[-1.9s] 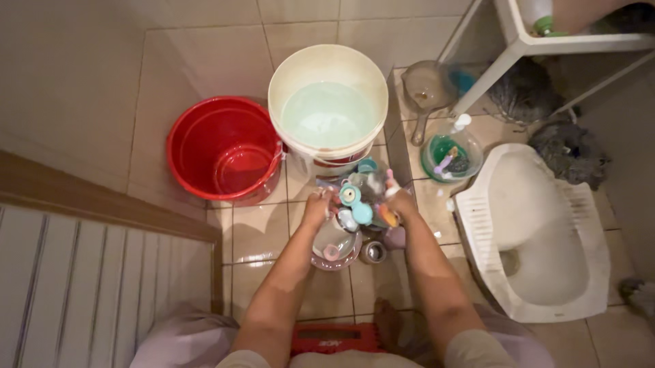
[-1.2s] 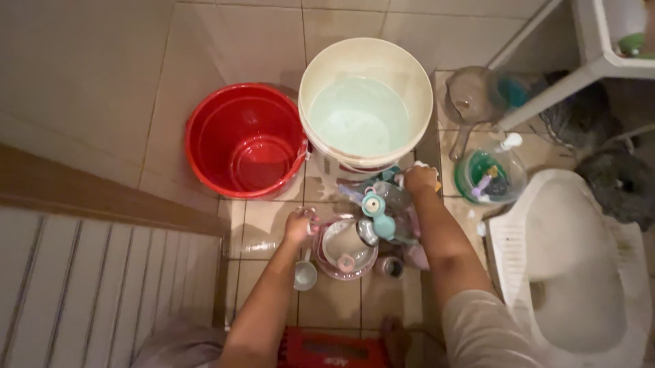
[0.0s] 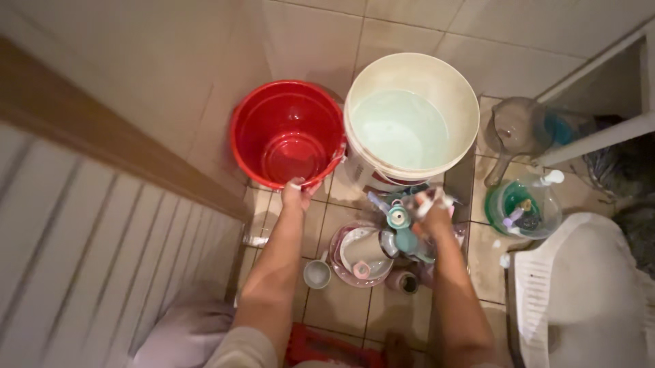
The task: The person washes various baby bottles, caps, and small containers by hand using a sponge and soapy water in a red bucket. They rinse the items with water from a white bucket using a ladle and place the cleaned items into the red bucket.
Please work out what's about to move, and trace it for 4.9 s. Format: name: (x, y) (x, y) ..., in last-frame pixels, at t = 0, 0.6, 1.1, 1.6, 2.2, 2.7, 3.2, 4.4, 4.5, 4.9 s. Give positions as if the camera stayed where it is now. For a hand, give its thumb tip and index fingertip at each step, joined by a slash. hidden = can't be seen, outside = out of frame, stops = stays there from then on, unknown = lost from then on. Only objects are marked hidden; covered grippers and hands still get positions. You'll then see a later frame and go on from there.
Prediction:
red plastic bucket: (288, 135) (297, 107) (420, 135) (441, 150) (432, 152) (452, 147) (466, 159) (426, 164) (391, 183) (327, 214)
orange sponge: (422, 208) (386, 214) (396, 166) (463, 157) (467, 134) (400, 93) (400, 150) (350, 162) (378, 208) (378, 157)
left hand: (301, 174)/(300, 171) (285, 191)/(275, 178) (328, 173)/(330, 152) (354, 172)/(361, 162) (340, 182)/(349, 171) (352, 182)/(362, 171) (366, 176)/(372, 170) (327, 142)/(337, 122) (294, 127)/(300, 106) (272, 156)/(287, 130)
right hand: (410, 209)/(422, 192) (383, 203)/(382, 189) (390, 168)/(387, 147) (408, 152)/(427, 138) (416, 122)/(433, 110) (386, 87)/(382, 80) (399, 120)/(399, 120) (354, 171)/(346, 165) (371, 199)/(371, 191) (374, 168)/(361, 139)

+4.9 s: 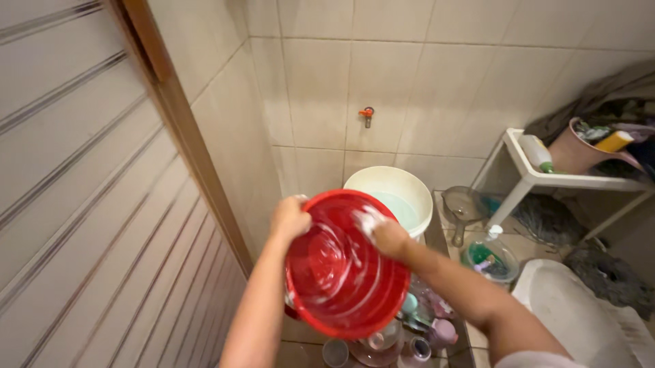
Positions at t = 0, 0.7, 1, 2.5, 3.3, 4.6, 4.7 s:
red plastic bucket: (345, 264) (328, 263) (317, 266) (309, 240) stops
orange sponge: (370, 222) (329, 302) (384, 251) (489, 247) stops
translucent gray water ladle: (462, 205) (462, 205) (462, 205) (459, 184) (370, 202) (375, 173) (387, 190)
left hand: (304, 220)/(311, 204) (296, 230)/(289, 245) (280, 264)/(279, 273) (375, 217)/(369, 200) (353, 213)/(339, 198) (355, 222)/(339, 219) (366, 225)/(343, 213)
right hand: (371, 234)/(356, 216) (319, 301)/(312, 311) (384, 251)/(380, 253) (456, 208)/(453, 216) (390, 224)/(396, 230) (397, 206)/(399, 204) (398, 215)/(401, 213)

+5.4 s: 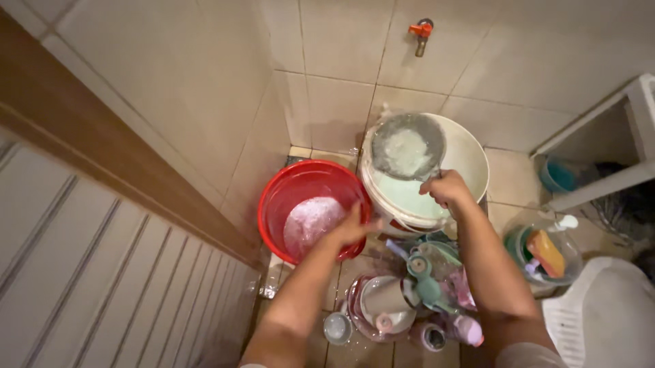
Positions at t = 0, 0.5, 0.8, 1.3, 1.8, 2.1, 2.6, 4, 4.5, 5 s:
red plastic bucket: (314, 212) (311, 222) (314, 229) (318, 211) (312, 224) (313, 231) (318, 231) (321, 238) (331, 234) (322, 236)
translucent gray water ladle: (407, 147) (381, 148) (370, 142) (428, 180) (403, 159) (409, 139) (326, 149) (392, 136) (377, 128) (418, 188)
left hand: (378, 227)/(360, 198) (328, 223)/(332, 217) (323, 212)/(323, 202) (334, 182)/(312, 159) (307, 207)/(297, 210) (291, 220)/(260, 201) (290, 207)/(269, 196) (306, 259)/(279, 230) (320, 193)/(309, 182) (380, 224)/(367, 212)
right hand: (422, 190)/(427, 189) (356, 189)/(360, 191) (365, 192)/(379, 179) (432, 194)/(435, 194) (414, 192)/(424, 190) (406, 188)/(413, 186) (322, 193)/(329, 189) (379, 187)/(386, 181) (370, 176)/(373, 176) (425, 201)/(430, 202)

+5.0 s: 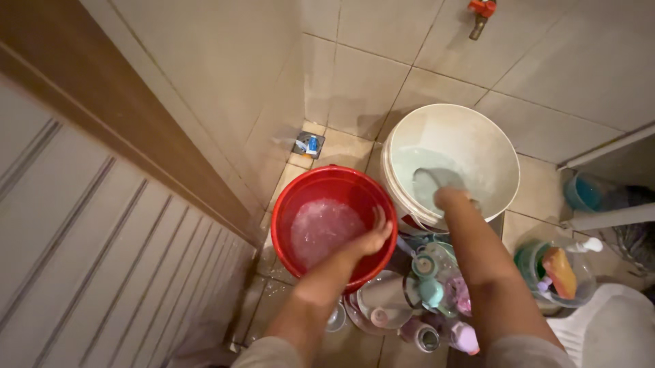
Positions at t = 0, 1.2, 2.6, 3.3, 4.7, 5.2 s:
red plastic bucket: (334, 227) (325, 226) (330, 226) (317, 250) (330, 233) (333, 236)
translucent gray water ladle: (438, 185) (389, 179) (549, 204) stops
left hand: (394, 219)/(381, 203) (357, 203)/(364, 202) (366, 290)/(355, 266) (309, 205)/(310, 204) (312, 208)/(291, 213) (280, 218)/(253, 225)
right hand: (443, 199)/(446, 200) (365, 220)/(379, 206) (407, 256)/(402, 239) (353, 253)/(355, 243) (404, 217)/(390, 211) (376, 232)/(382, 220)

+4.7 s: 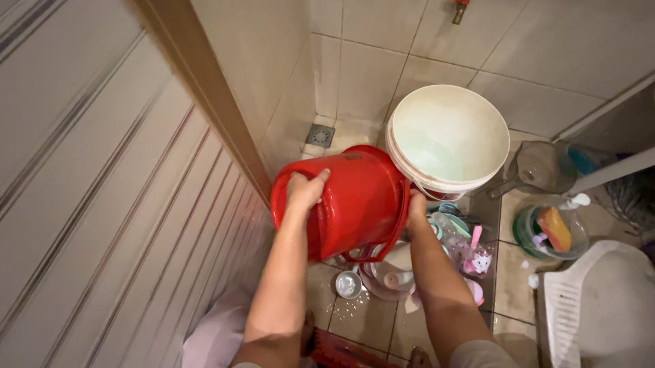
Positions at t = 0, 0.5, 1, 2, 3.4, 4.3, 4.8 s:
red plastic bucket: (343, 204) (345, 208) (333, 201) stops
translucent gray water ladle: (541, 167) (541, 167) (541, 167) (541, 167) (541, 167) (541, 167) (544, 119)
large white bucket: (448, 139) (448, 139) (448, 139) (438, 132) (435, 138) (431, 138) (431, 142)
orange tap handle: (463, 2) (463, 2) outside outside outside stops
left hand: (327, 170)/(308, 180) (298, 189)/(274, 200) (304, 203)/(283, 207) (402, 147)/(382, 127) (395, 167)/(368, 154) (391, 162)/(368, 147) (401, 148)/(381, 124)
right hand: (409, 185)/(396, 182) (385, 195)/(389, 187) (353, 248)/(346, 238) (441, 0)/outside (429, 188)/(433, 184) (519, 178)/(528, 174) (527, 167)/(533, 166)

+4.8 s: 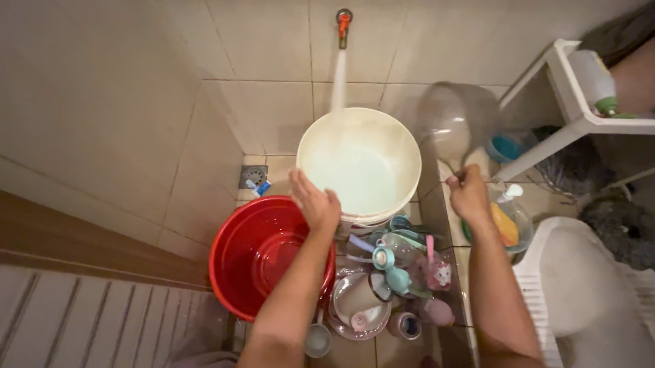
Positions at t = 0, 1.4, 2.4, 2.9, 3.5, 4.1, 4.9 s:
translucent gray water ladle: (457, 123) (392, 163) (368, 155) (350, 190) (386, 150) (423, 195) (371, 167)
cream steel-rimmed tumbler: (363, 295) (363, 295) (372, 300) (376, 300) (394, 268) (399, 286) (371, 263)
left hand: (326, 189)/(297, 170) (378, 248)/(378, 242) (380, 314)/(368, 280) (384, 277)/(383, 286) (401, 293)/(386, 240) (411, 283)/(395, 255) (382, 285)/(357, 242)
right hand: (453, 176)/(459, 174) (400, 221)/(412, 220) (394, 186)/(398, 183) (373, 207)/(378, 202) (413, 203)/(419, 201) (419, 246)/(426, 246) (382, 186)/(385, 181)

